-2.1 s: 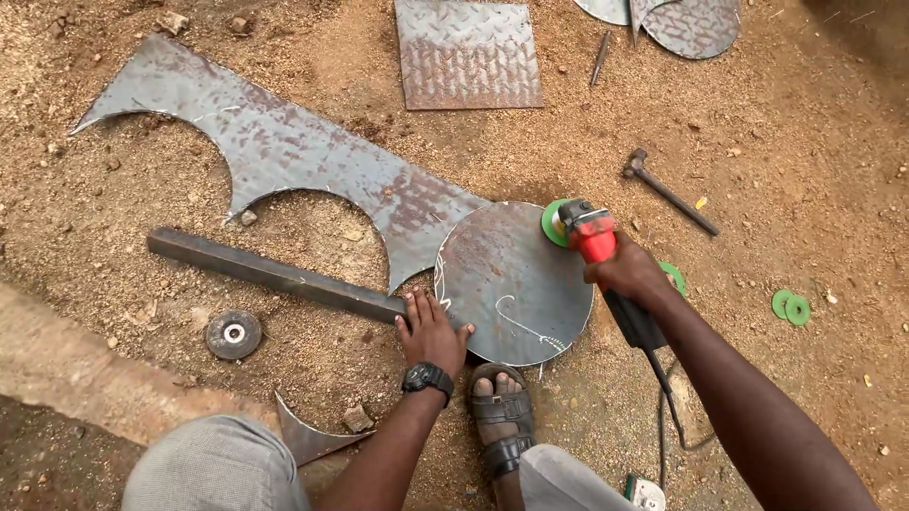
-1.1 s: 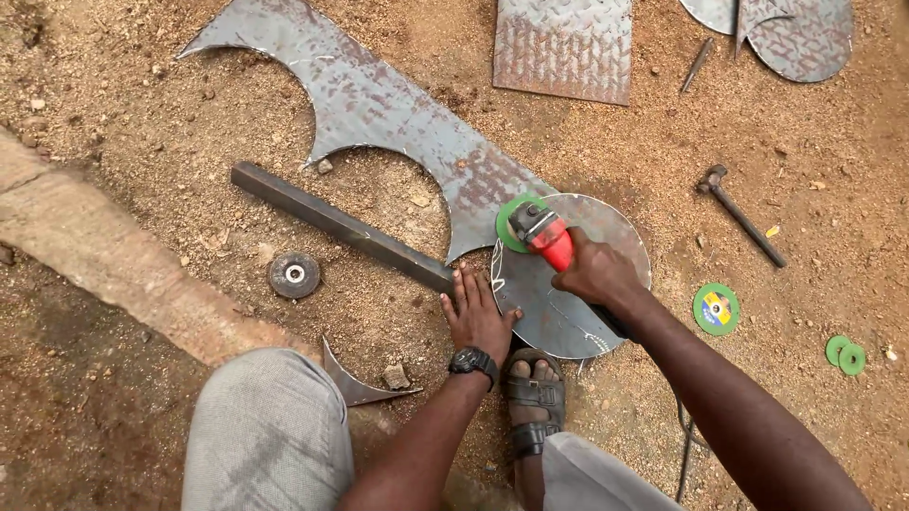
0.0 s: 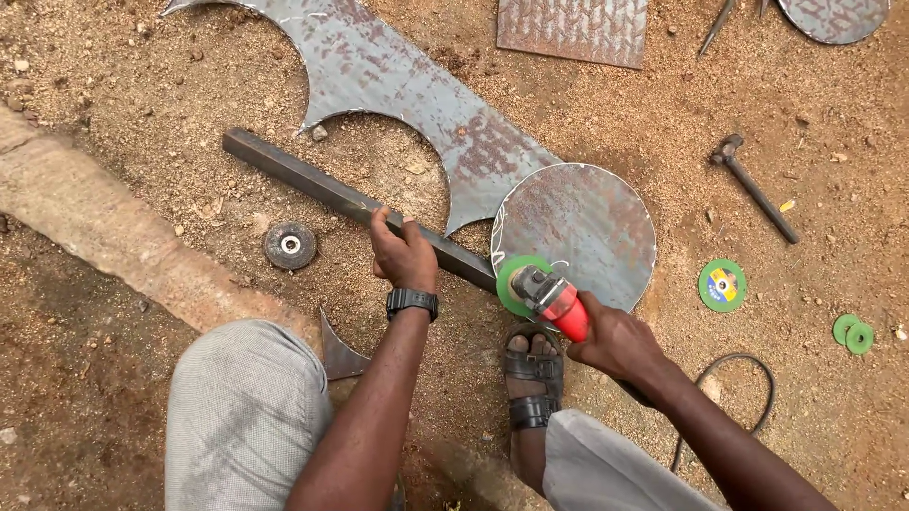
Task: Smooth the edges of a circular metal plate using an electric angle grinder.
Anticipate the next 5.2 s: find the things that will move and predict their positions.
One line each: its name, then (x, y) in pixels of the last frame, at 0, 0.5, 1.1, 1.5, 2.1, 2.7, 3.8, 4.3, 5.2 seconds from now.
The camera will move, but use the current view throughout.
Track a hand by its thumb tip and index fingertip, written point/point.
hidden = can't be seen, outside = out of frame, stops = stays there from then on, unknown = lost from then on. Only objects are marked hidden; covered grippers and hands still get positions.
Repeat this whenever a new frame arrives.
red and black angle grinder with green disc: (570, 315) (568, 319) (736, 438) (767, 467) (737, 453) (720, 449) (717, 292) (700, 240) (677, 205)
circular metal plate: (574, 244) (574, 244) (603, 246) (867, 244) (562, 270) (552, 257) (583, 245) (583, 246) (577, 240)
left hand: (405, 217)/(381, 207) (454, 228)/(453, 229) (544, 223)/(530, 234) (813, 255)/(778, 255) (490, 320)/(494, 314) (487, 302)/(513, 294) (553, 270)/(535, 197) (552, 271)/(528, 192) (540, 274)/(510, 220)
right hand: (574, 352)/(578, 301) (580, 358)/(581, 301) (700, 456)/(734, 431) (731, 483)/(760, 464) (707, 468)/(734, 446) (690, 460)/(716, 437) (697, 317)/(719, 289) (689, 270)/(710, 240) (666, 236)/(690, 199)

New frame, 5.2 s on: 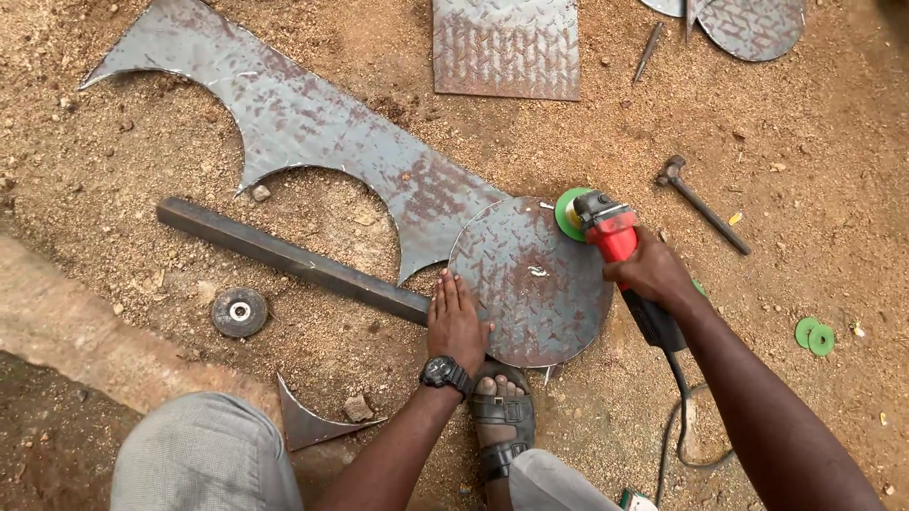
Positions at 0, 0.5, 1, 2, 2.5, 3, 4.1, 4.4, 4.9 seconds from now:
red and black angle grinder with green disc: (618, 246) (544, 243) (527, 258) (634, 355) (712, 442) (692, 439) (615, 439) stops
left hand: (493, 326)/(457, 275) (490, 325)/(456, 276) (472, 331)/(418, 295) (595, 477)/(620, 442) outside outside/(653, 468) (629, 460)/(618, 446) stops
right hand: (610, 279)/(630, 238) (541, 276)/(554, 226) (533, 292)/(540, 244) (622, 373)/(626, 347) (692, 453)/(695, 436) (668, 450)/(673, 428) (614, 470)/(632, 436) stops

